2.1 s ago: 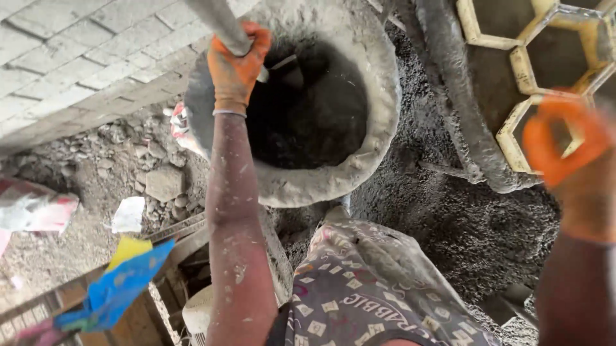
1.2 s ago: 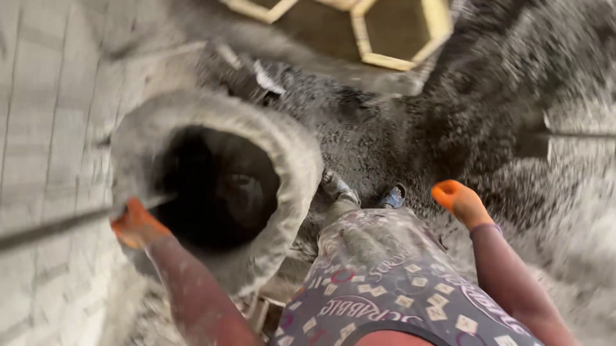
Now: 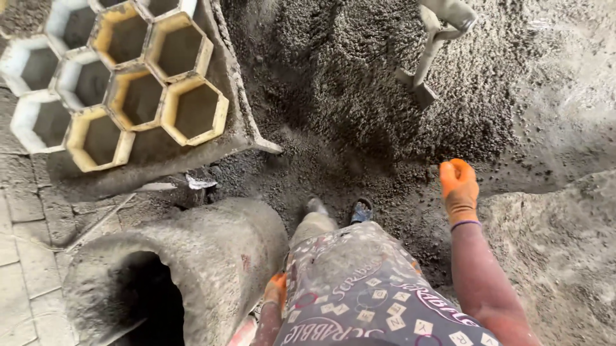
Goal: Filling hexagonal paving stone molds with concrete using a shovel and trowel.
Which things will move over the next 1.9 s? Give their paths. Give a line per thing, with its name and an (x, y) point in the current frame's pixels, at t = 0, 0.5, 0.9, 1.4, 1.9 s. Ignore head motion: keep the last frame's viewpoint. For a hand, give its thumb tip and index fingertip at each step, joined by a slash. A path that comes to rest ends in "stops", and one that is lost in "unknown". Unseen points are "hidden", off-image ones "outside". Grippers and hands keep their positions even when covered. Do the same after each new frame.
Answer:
D-handle shovel: (427, 58) (427, 58) (439, 64) (437, 67) (410, 69)
left hand: (287, 270)/(288, 271) (294, 205)/(295, 205) (286, 182)/(287, 186) (298, 153)/(298, 156) (314, 146)/(311, 145)
right hand: (445, 164)/(452, 161) (460, 50)/(492, 24) (431, 24)/(451, 6) (414, 19)/(433, 6) (407, 16)/outside

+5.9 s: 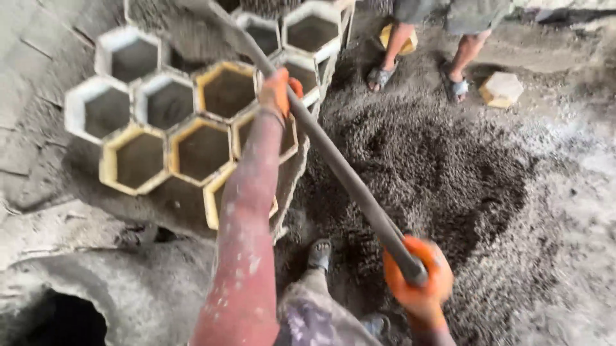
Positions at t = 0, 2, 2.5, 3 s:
D-handle shovel: (308, 125) (389, 206) (364, 139) (408, 262)
left hand: (288, 68)/(292, 74) (403, 194)/(401, 203) (356, 76)/(355, 81) (424, 235)/(421, 243)

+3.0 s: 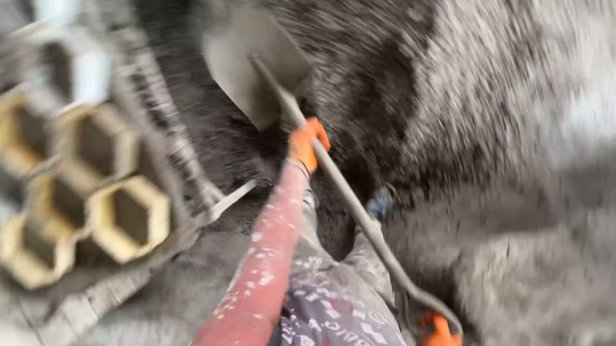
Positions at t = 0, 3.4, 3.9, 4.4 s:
D-handle shovel: (325, 161) (364, 180) (317, 167) (77, 108)
left hand: (316, 128)/(320, 137) (374, 173)/(378, 178) (330, 163)/(331, 167) (34, 41)/(57, 51)

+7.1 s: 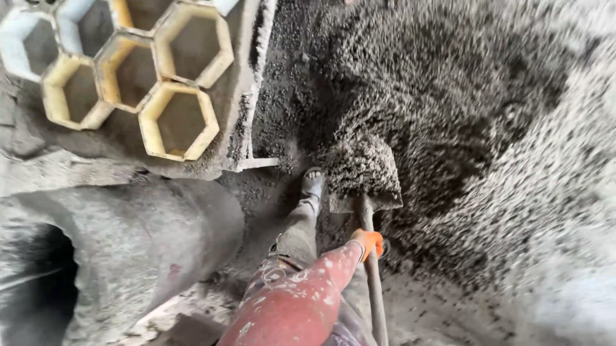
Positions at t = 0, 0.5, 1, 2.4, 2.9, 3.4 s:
D-handle shovel: (370, 240) (343, 179) (253, 71) (380, 250) (364, 209) outside
left hand: (381, 239)/(377, 241) (355, 170)/(355, 178) outside/(237, 5) (392, 223)/(390, 225) (376, 201)/(370, 199) outside

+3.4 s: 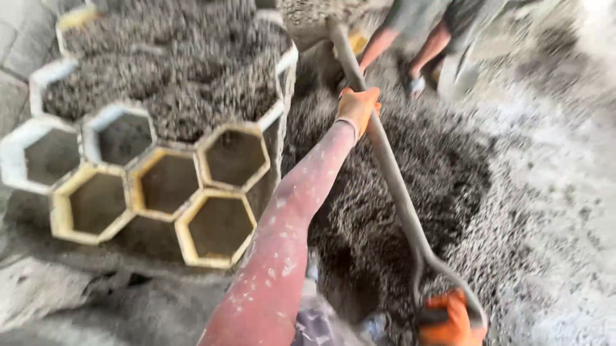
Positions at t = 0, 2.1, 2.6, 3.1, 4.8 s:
D-handle shovel: (379, 139) (405, 330) (381, 288) (280, 208) (413, 319)
left hand: (376, 92)/(365, 93) (412, 312)/(413, 315) (392, 280)/(391, 285) (245, 156)/(249, 166) (422, 292)/(420, 295)

